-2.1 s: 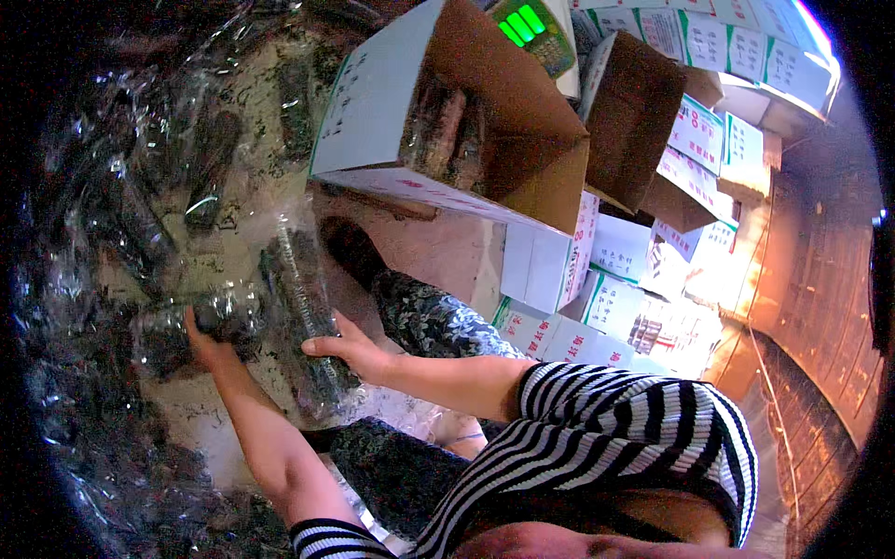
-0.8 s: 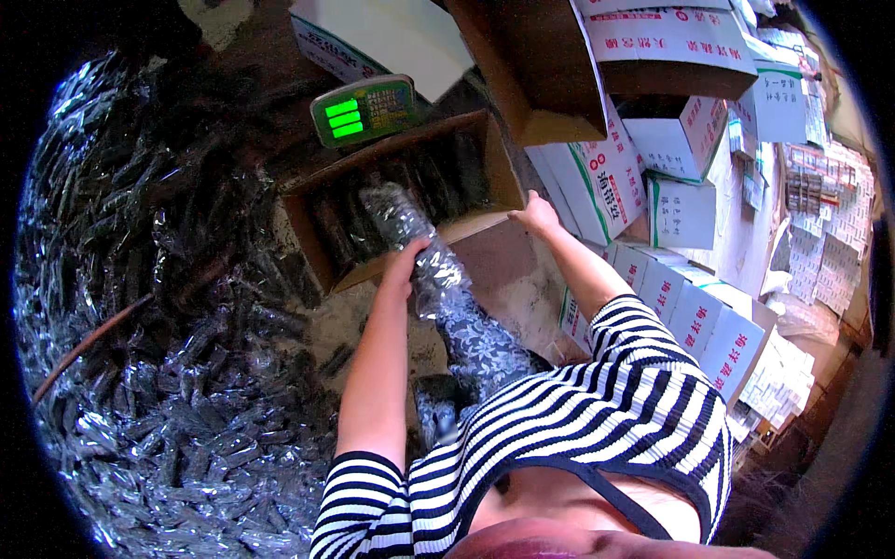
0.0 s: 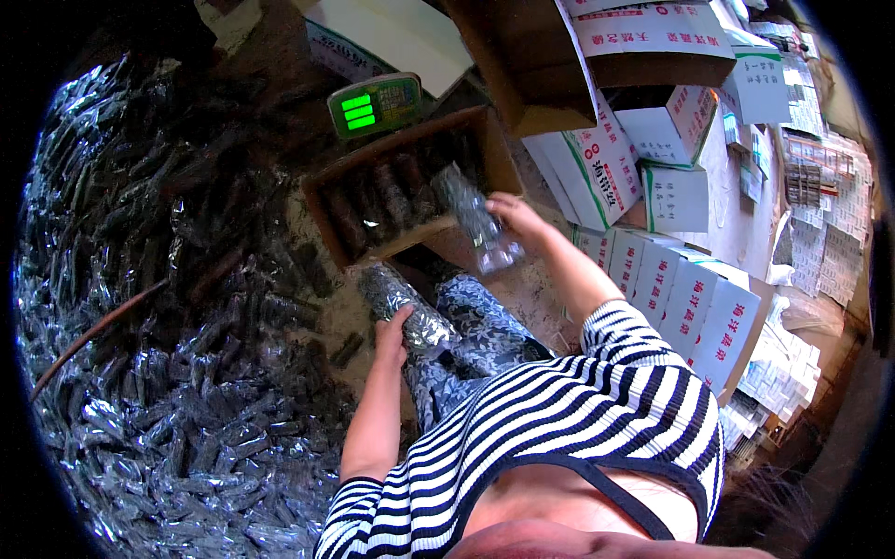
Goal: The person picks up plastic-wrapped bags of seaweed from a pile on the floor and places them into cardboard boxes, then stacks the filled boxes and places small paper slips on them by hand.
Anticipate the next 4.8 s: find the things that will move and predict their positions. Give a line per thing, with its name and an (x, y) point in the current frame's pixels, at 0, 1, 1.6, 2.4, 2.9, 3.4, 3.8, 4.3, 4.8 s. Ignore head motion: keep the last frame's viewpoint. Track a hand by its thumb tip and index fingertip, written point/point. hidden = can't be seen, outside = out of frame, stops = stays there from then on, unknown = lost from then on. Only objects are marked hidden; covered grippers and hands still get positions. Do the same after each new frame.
white printed cardboard box: (413, 184) (413, 184) (413, 184) (413, 184) (413, 184) (413, 184) (413, 193) (434, 221) (550, 248)
plastic-wrapped seaweed bag: (406, 307) (423, 298) (415, 264) (427, 234) (448, 231) (358, 279) (294, 282) hidden hidden
plastic-wrapped seaweed bag: (473, 217) (450, 176) (450, 176) (468, 179) (448, 170) (448, 170) (448, 170) (477, 215) (621, 292)
left hand: (410, 307)/(408, 304) (428, 304)/(428, 303) (427, 281)/(419, 274) (436, 246)/(426, 240) (443, 245)/(450, 246) (367, 292)/(361, 291) (319, 301)/(295, 302) (326, 276)/(320, 284) (429, 235)/(413, 226)
right hand: (489, 205)/(491, 197) (439, 300)/(435, 297) (459, 206)/(462, 204) (490, 196)/(490, 197) (478, 271)/(476, 267) (476, 255)/(474, 246) (513, 177)/(525, 166) (543, 230)/(544, 232) (640, 323)/(636, 322)

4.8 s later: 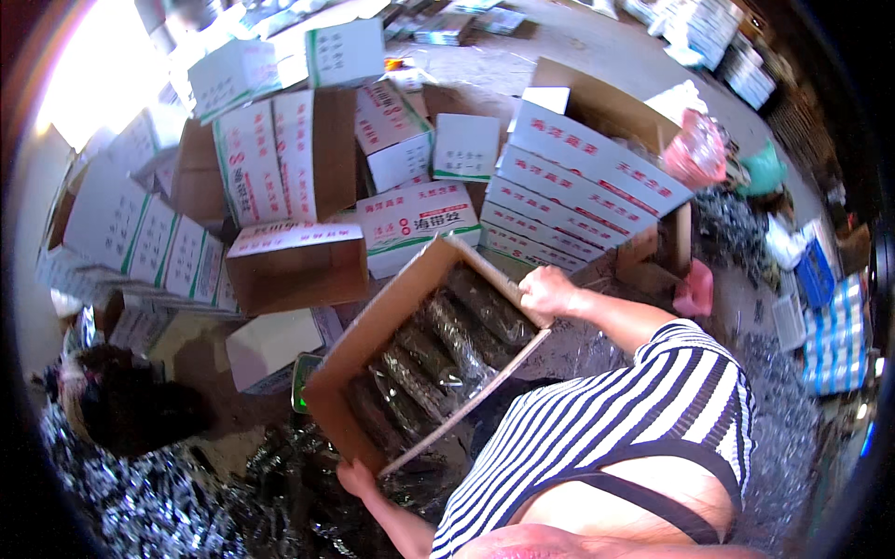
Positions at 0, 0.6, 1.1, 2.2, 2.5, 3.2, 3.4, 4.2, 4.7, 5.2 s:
white printed cardboard box: (427, 356) (530, 92) (546, 118) (484, 22) (409, 33) (409, 33) (409, 33) hidden hidden hidden
white printed cardboard box: (298, 266) (298, 266) (298, 266) (298, 266) (298, 266) (298, 266) (298, 266) (281, 267) (289, 308) (351, 374)
plastic-wrapped seaweed bag: (459, 335) (577, 101) (579, 135) (560, 104) (560, 104) hidden hidden hidden hidden hidden
left hand: (355, 458)/(350, 459) (344, 82)/(340, 79) (417, 98)/(418, 89) (420, 71)/(422, 72) (361, 93)/(406, 72) (158, 201)/(189, 132) (165, 170)/(188, 145) (450, 340)/(456, 343) (509, 369)/(514, 369) (534, 397)/(539, 393)
right hand: (528, 300)/(531, 299) (681, 158)/(698, 178) (645, 168)/(649, 179) (645, 172)/(646, 164) (579, 257)/(579, 255) (416, 229)/(420, 229) (378, 241)/(377, 240) (329, 242)/(330, 243) (300, 283)/(296, 285) (321, 357)/(319, 354)

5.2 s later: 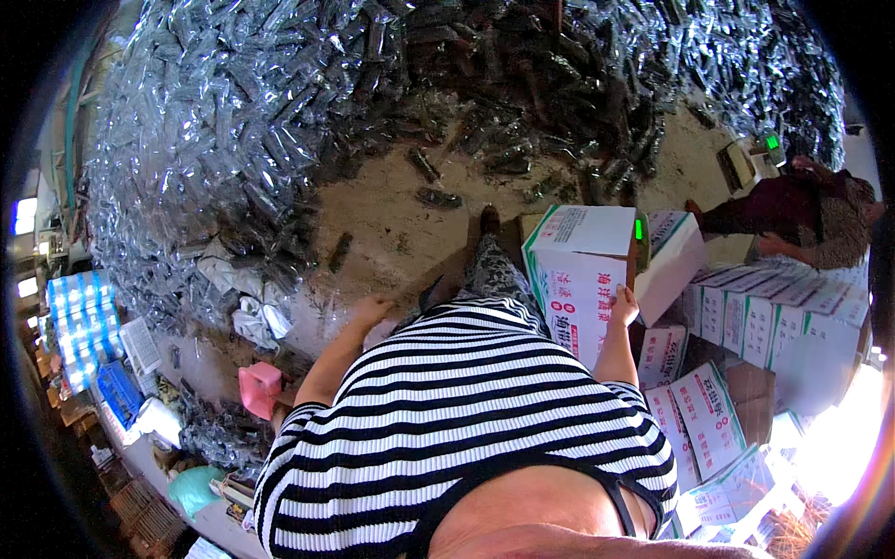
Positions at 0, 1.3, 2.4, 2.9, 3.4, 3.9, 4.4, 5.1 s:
white printed cardboard box: (585, 277) (579, 227) stops
bunch of wrapped seaweed bags: hidden (374, 142) (430, 150) (448, 164) (443, 162) (448, 171) (453, 176) (445, 165)
left hand: (392, 306)/(389, 307) (371, 144)/(370, 136) (422, 163)/(419, 160) (423, 133)/(410, 142) (384, 166)/(382, 163) (386, 173)/(372, 171) (351, 185)/(354, 172) (364, 193)/(358, 186)
right hand: (619, 285)/(620, 285) (431, 186)/(430, 188) (433, 165)/(439, 170) (444, 156)/(449, 169) (444, 156)/(440, 165) (455, 162)/(450, 174) (459, 168)/(455, 179) (451, 156)/(446, 166)

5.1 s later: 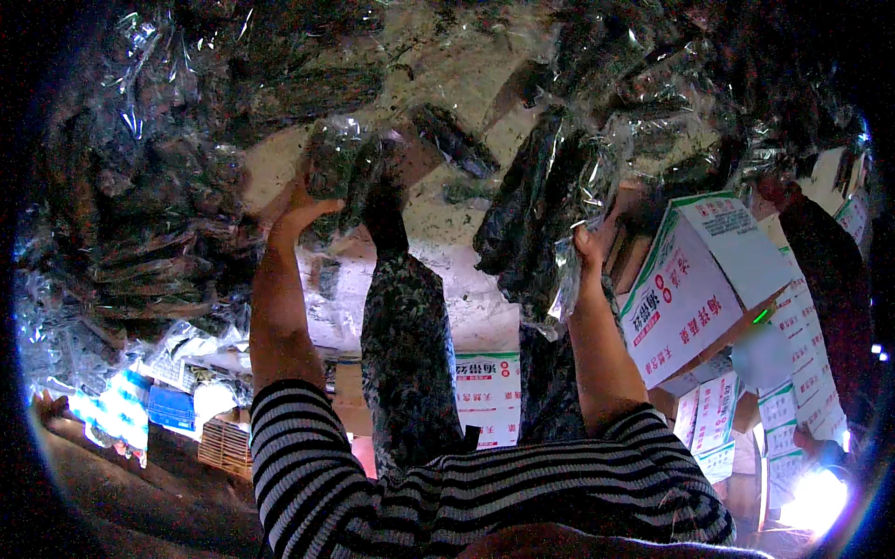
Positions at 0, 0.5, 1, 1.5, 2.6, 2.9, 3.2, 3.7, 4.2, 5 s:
white printed cardboard box: (702, 291) (702, 291) (702, 291) (702, 291) (689, 293) (665, 308) (681, 305) stops
bunch of wrapped seaweed bags: (548, 217) (560, 221) (581, 223) (660, 302) (658, 240) hidden hidden hidden hidden hidden
plastic-wrapped seaweed bag: (340, 175) (367, 189) (409, 186) (606, 245) hidden hidden hidden hidden hidden hidden
bunch of wrapped seaweed bags: hidden hidden hidden hidden hidden hidden hidden (329, 18) (364, 122) (448, 235)
left hand: (337, 206)/(311, 170) (364, 215)/(349, 168) (416, 237)/(393, 188) (591, 334)/(566, 253) (700, 291)/(704, 248) (648, 309)/(647, 278) (388, 116)/(362, 82) (320, 73)/(298, 34) (341, 171)/(323, 115) (234, 239)/(217, 199)
right hand: (579, 231)/(548, 218) (590, 238)/(552, 223) (606, 248)/(566, 228) (659, 369)/(656, 273) (653, 260)/(652, 251) (638, 292)/(645, 285) (707, 344)/(720, 331) (478, 267)/(478, 249) (483, 251)/(478, 237) (447, 279)/(456, 237)

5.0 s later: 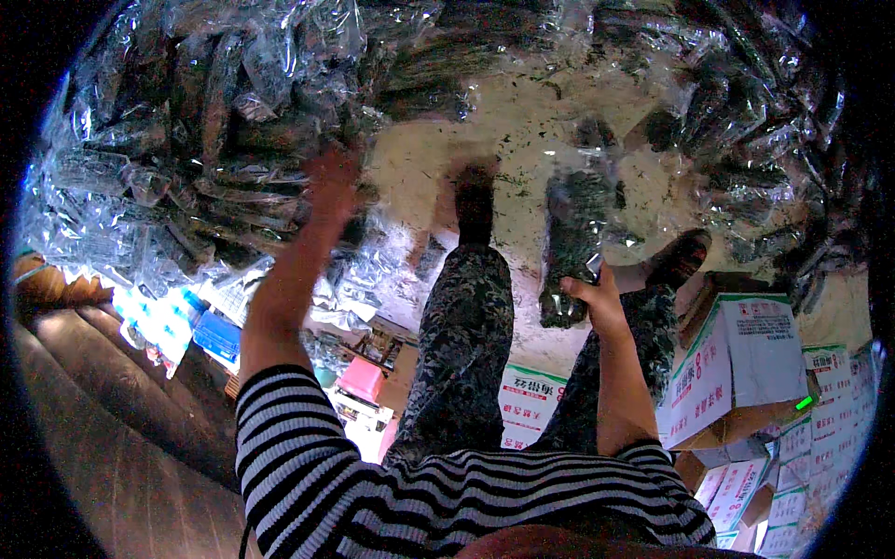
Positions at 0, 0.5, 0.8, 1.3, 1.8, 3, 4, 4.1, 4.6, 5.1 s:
bunch of wrapped seaweed bags: (573, 245) (560, 259) (587, 240) (593, 244) (603, 235) (634, 250) (684, 335) (698, 391) (717, 467) (708, 365)
plastic-wrapped seaweed bag: hidden hidden (262, 69) (280, 64) (502, 118) (488, 126) stops
plastic-wrapped seaweed bag: hidden hidden hidden hidden (424, 89) (497, 137) (651, 294) (672, 339) (736, 455) (747, 414)
left hand: (366, 193)/(359, 152) (526, 225)/(512, 196) (280, 102)/(233, 68) (286, 105)/(235, 65) (369, 120)/(335, 94) (443, 141)/(459, 97) (609, 382)/(623, 285) (631, 420)/(646, 324) (737, 470)/(736, 435) (667, 450)/(687, 440)
right hand: (565, 281)/(577, 249) (575, 311)/(561, 272) (612, 284)/(596, 273) (615, 281)/(605, 264) (625, 275)/(608, 261) (661, 288)/(640, 264) (644, 388)/(661, 325) (660, 440)/(681, 367) (722, 477)/(716, 460) (689, 377)/(700, 375)

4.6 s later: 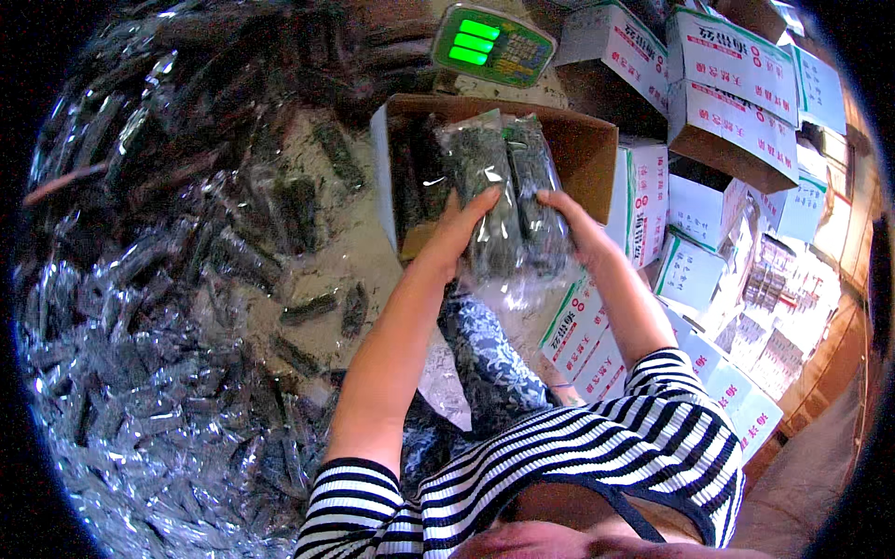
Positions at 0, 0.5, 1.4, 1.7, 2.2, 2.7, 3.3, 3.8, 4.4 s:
bunch of wrapped seaweed bags: (538, 196) (498, 165) hidden hidden hidden hidden hidden hidden (504, 191)
plastic-wrapped seaweed bag: (287, 370) (287, 370) (287, 370) (287, 370) (287, 370) (287, 370) (299, 366) (305, 380) (436, 309)
plastic-wrapped seaweed bag: (482, 196) (460, 178) stops
plastic-wrapped seaweed bag: hidden hidden (302, 425) (295, 423) (287, 388) (343, 376) (339, 362) (341, 354) (497, 315)
left hand: (492, 197)/(476, 186) (484, 292)/(477, 264) (308, 469)/(297, 468) (302, 445)/(284, 440) (297, 402)/(277, 405) (348, 400)/(327, 387) (320, 368)/(312, 369) (332, 385)/(326, 379) (452, 352)/(439, 316)
right hand: (540, 195)/(522, 204) (500, 195)/(508, 173) (380, 395)/(378, 389) (372, 379)/(373, 375) (356, 381)/(357, 375) (354, 390)/(356, 369) (348, 378)/(352, 357) (347, 373)/(353, 344) (505, 361)/(496, 316)

